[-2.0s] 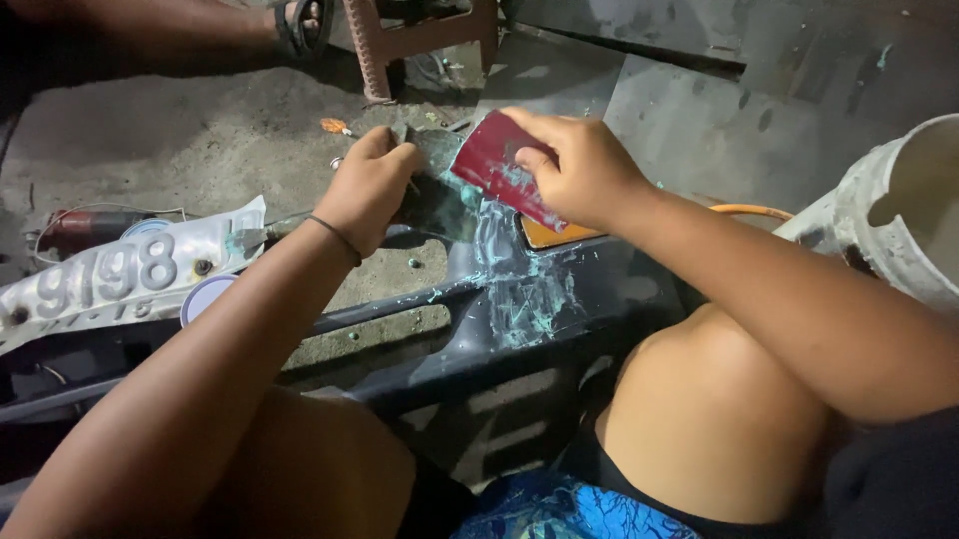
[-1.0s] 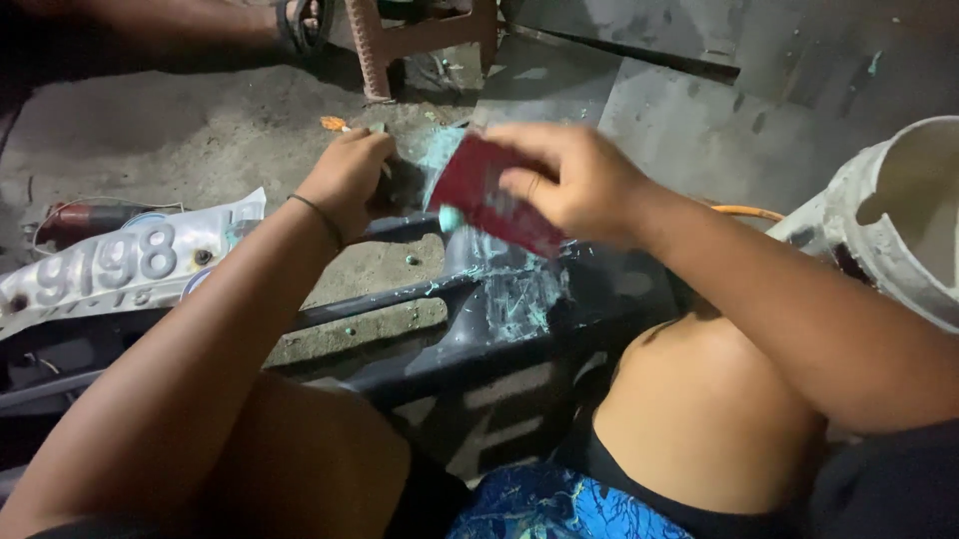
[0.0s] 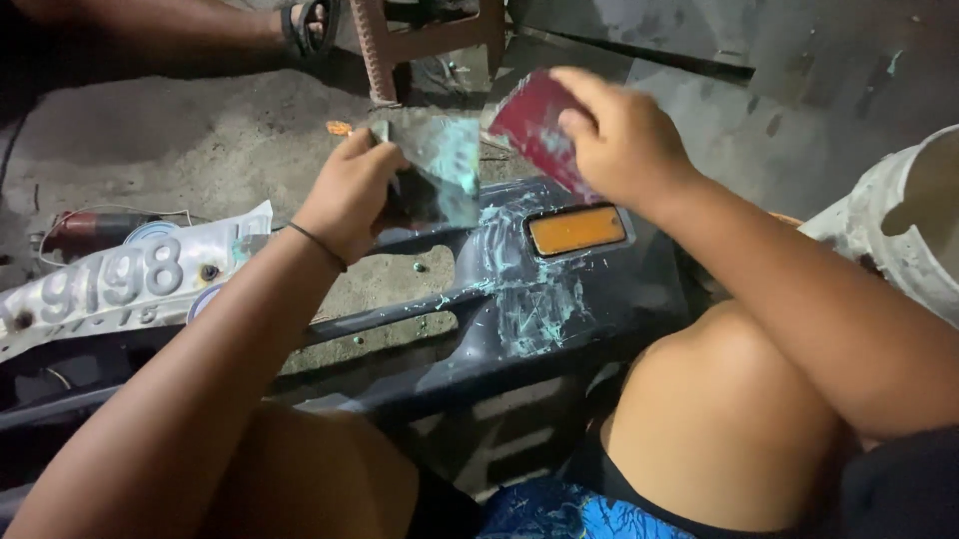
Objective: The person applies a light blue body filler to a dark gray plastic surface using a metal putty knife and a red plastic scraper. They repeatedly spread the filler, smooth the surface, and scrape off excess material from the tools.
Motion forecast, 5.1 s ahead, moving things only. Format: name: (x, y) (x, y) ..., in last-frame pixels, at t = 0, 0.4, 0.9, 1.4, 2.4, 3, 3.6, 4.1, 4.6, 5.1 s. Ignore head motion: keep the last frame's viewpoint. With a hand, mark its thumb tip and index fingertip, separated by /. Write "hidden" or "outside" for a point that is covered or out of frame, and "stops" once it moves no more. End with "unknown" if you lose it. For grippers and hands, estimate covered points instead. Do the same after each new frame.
metal putty knife: (432, 174) (416, 219) (415, 220) (385, 182) (439, 229) (434, 188) (423, 164) (452, 203) (439, 203) (433, 178)
red plastic scraper: (539, 132) (488, 199) (482, 181) (481, 230) (512, 206) (517, 218) (495, 177) (548, 154) (519, 190) (520, 141)
left hand: (408, 160)/(405, 150) (404, 193)/(400, 195) (403, 206)/(395, 206) (372, 246)/(350, 205) (428, 201)/(424, 205) (417, 176)/(414, 184) (390, 181)/(383, 180) (429, 181)/(430, 178) (418, 176)/(419, 182) (402, 170)/(394, 174)
right hand: (568, 122)/(556, 78) (499, 186)/(472, 154) (498, 168)/(483, 135) (514, 234)/(501, 233) (529, 186)/(510, 155) (520, 200)/(501, 166) (525, 200)/(517, 198) (573, 141)/(553, 101) (533, 186)/(517, 151) (545, 142)/(548, 104)

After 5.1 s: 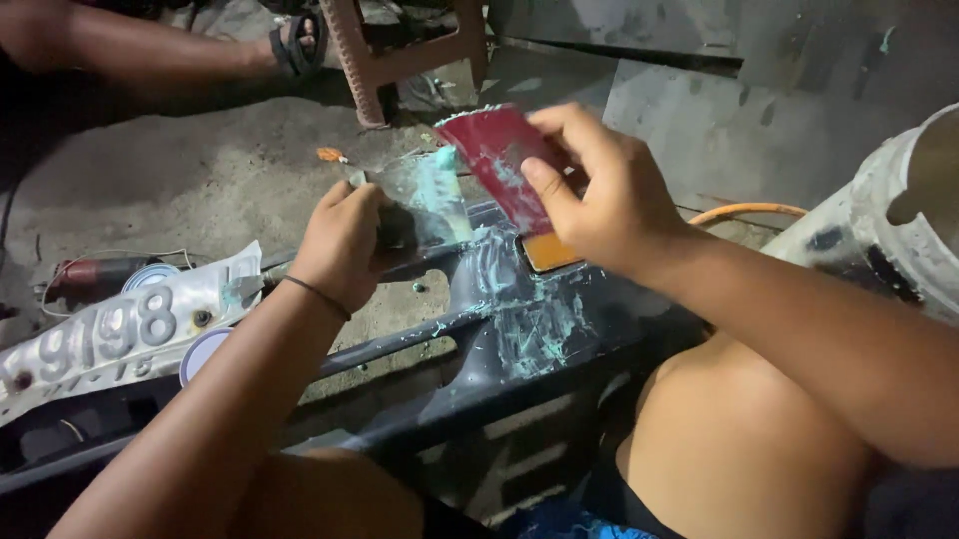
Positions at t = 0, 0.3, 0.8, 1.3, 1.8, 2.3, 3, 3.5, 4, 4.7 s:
metal putty knife: (420, 204) (403, 184) (415, 205) (434, 241) (415, 226) (382, 157) (436, 228) (426, 215) (390, 169) (440, 228)
red plastic scraper: (501, 165) (485, 205) (526, 159) (502, 213) (480, 196) (491, 254) (516, 209) (491, 174) (501, 268) (506, 208)
left hand: (388, 199)/(380, 203) (384, 242)/(363, 194) (378, 189)/(377, 195) (419, 212)/(415, 216) (403, 203)/(396, 208) (386, 207)/(358, 186) (415, 210)/(413, 208) (394, 206)/(389, 208) (403, 211)/(372, 178) (424, 206)/(418, 205)
right hand: (527, 164)/(526, 125) (505, 219)/(494, 216) (557, 139)/(545, 101) (515, 202)/(501, 167) (500, 195)/(485, 162) (513, 260)/(504, 246) (537, 188)/(515, 156) (518, 174)/(501, 143) (527, 278)/(515, 264) (523, 193)/(510, 170)

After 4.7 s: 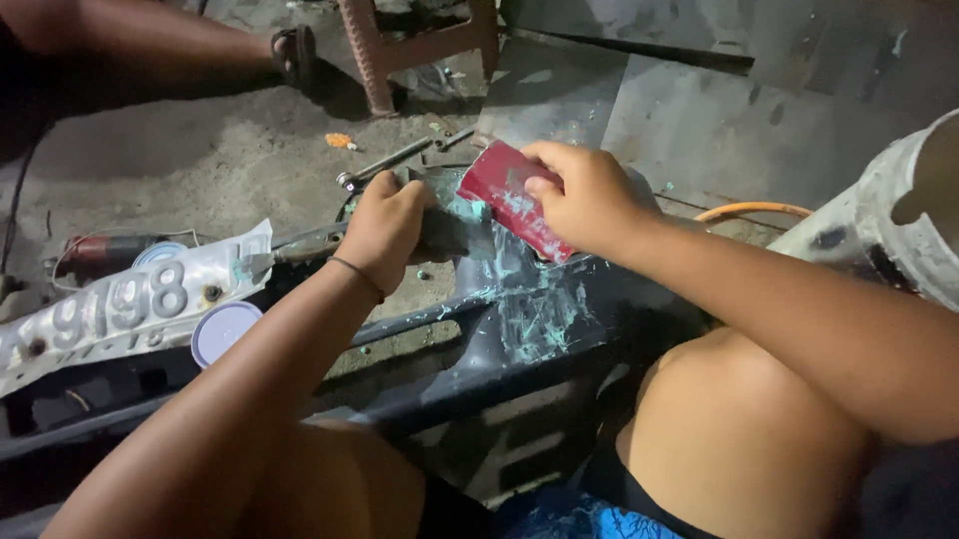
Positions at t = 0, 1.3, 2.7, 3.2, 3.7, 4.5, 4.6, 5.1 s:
metal putty knife: (447, 216) (437, 193) (413, 188) (452, 216) (433, 202) (405, 161) (423, 175) (445, 221)
red plastic scraper: (512, 198) (533, 159) (497, 201) (532, 170) (508, 216) (536, 226) (551, 176) (514, 207)
left hand: (432, 192)/(426, 192) (403, 177)/(399, 182) (379, 182)/(374, 187) (427, 199)/(423, 201) (417, 188)/(413, 194) (374, 159)/(366, 152) (388, 165)/(388, 164) (428, 193)/(426, 197)
right hand: (530, 183)/(518, 160) (554, 143)/(542, 110) (552, 221)/(523, 210) (550, 167)/(538, 131) (515, 203)/(498, 171) (573, 232)/(550, 228) (582, 180)/(563, 151) (531, 201)/(518, 167)

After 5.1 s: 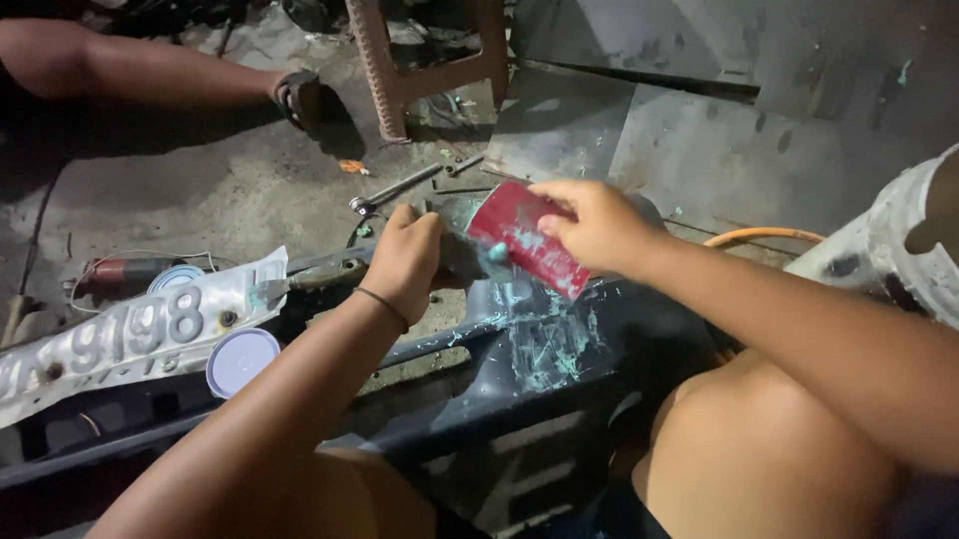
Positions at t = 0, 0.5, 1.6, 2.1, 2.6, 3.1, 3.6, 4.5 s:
metal putty knife: (456, 249) (470, 241) (460, 239) (468, 246) (423, 194) (473, 243) (465, 250) (440, 212)
red plastic scraper: (524, 237) (519, 190) (531, 226) (532, 217) (491, 244) (549, 187) (536, 224) (482, 232)
left hand: (440, 222)/(437, 226) (458, 279)/(446, 234) (443, 221)/(433, 222) (450, 223)/(447, 226) (409, 245)/(389, 203) (449, 229)/(440, 219) (446, 222)/(443, 222) (433, 261)/(415, 221)
right hand: (542, 230)/(529, 197) (552, 196)/(530, 161) (552, 230)/(527, 188) (557, 226)/(528, 178) (542, 236)/(521, 247) (584, 187)/(560, 145) (560, 225)/(535, 178) (525, 246)/(505, 238)

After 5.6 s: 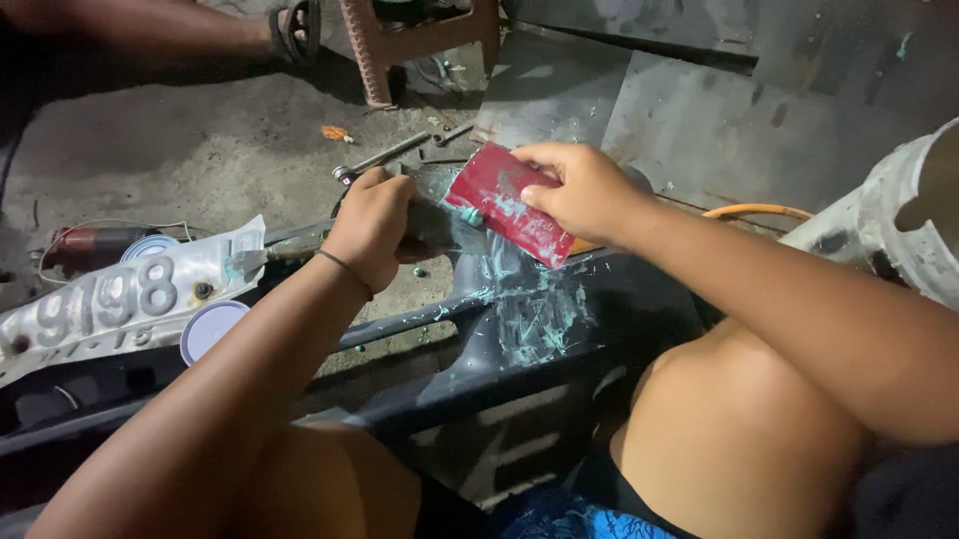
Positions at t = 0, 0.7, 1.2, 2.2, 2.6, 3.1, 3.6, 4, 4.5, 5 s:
metal putty knife: (435, 210) (418, 163) (422, 163) (435, 215) (439, 184) (385, 132) (449, 200) (428, 204) (450, 188) (415, 154)
red plastic scraper: (506, 204) (466, 188) (540, 126) (501, 208) (509, 144) (512, 188) (530, 164) (508, 206) (481, 183) (540, 169)
left hand: (418, 188)/(414, 191) (425, 218)/(390, 174) (387, 162)/(384, 153) (430, 189)/(426, 187) (403, 177)/(396, 173) (397, 175)/(372, 160) (427, 181)/(420, 178) (422, 181)/(413, 182) (411, 199)/(388, 176) (382, 156)/(376, 142)
right hand: (528, 205)/(509, 160) (512, 200)/(501, 200) (574, 125)/(563, 80) (529, 212)/(506, 157) (540, 158)/(533, 124) (544, 197)/(521, 188) (556, 149)/(542, 119) (528, 188)/(501, 163) (517, 199)/(491, 180) (590, 182)/(551, 149)

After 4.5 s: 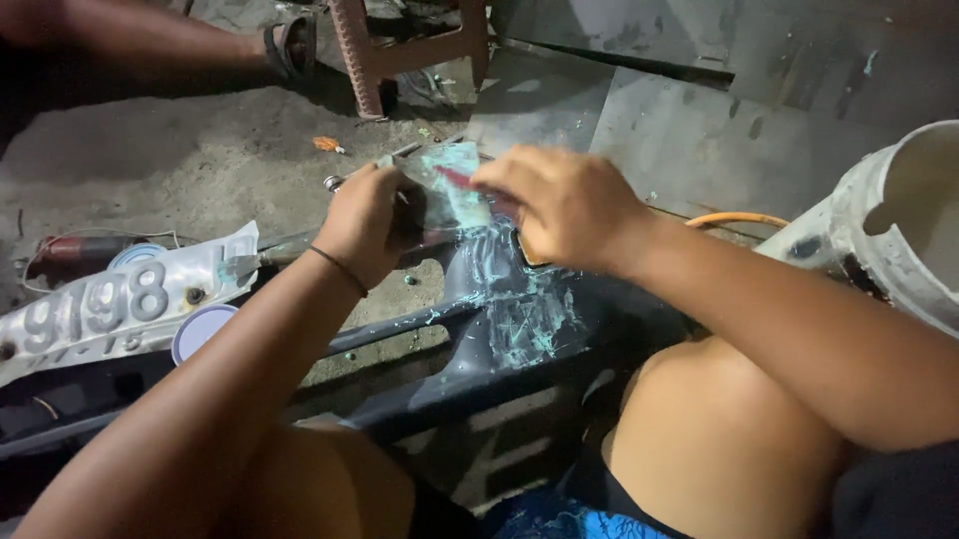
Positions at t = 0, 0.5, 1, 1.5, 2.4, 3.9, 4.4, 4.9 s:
metal putty knife: (441, 192) (407, 158) (449, 211) (440, 227) (397, 217) (406, 218) (408, 216) (416, 216)
red plastic scraper: (470, 184) (527, 173) (529, 179) (510, 212) (489, 228) (488, 244) (499, 270) (512, 301)
left hand: (402, 202)/(380, 180) (375, 159)/(369, 147) (426, 195)/(426, 187) (431, 199)/(430, 200) (395, 202)/(382, 191) (398, 204)/(387, 195) (387, 199)/(382, 200) (412, 203)/(399, 191)
right hand: (506, 200)/(480, 182) (575, 185)/(538, 153) (546, 182)/(526, 127) (530, 205)/(498, 162) (534, 235)/(505, 221) (523, 236)/(502, 241) (546, 260)/(511, 265) (544, 301)/(526, 293)

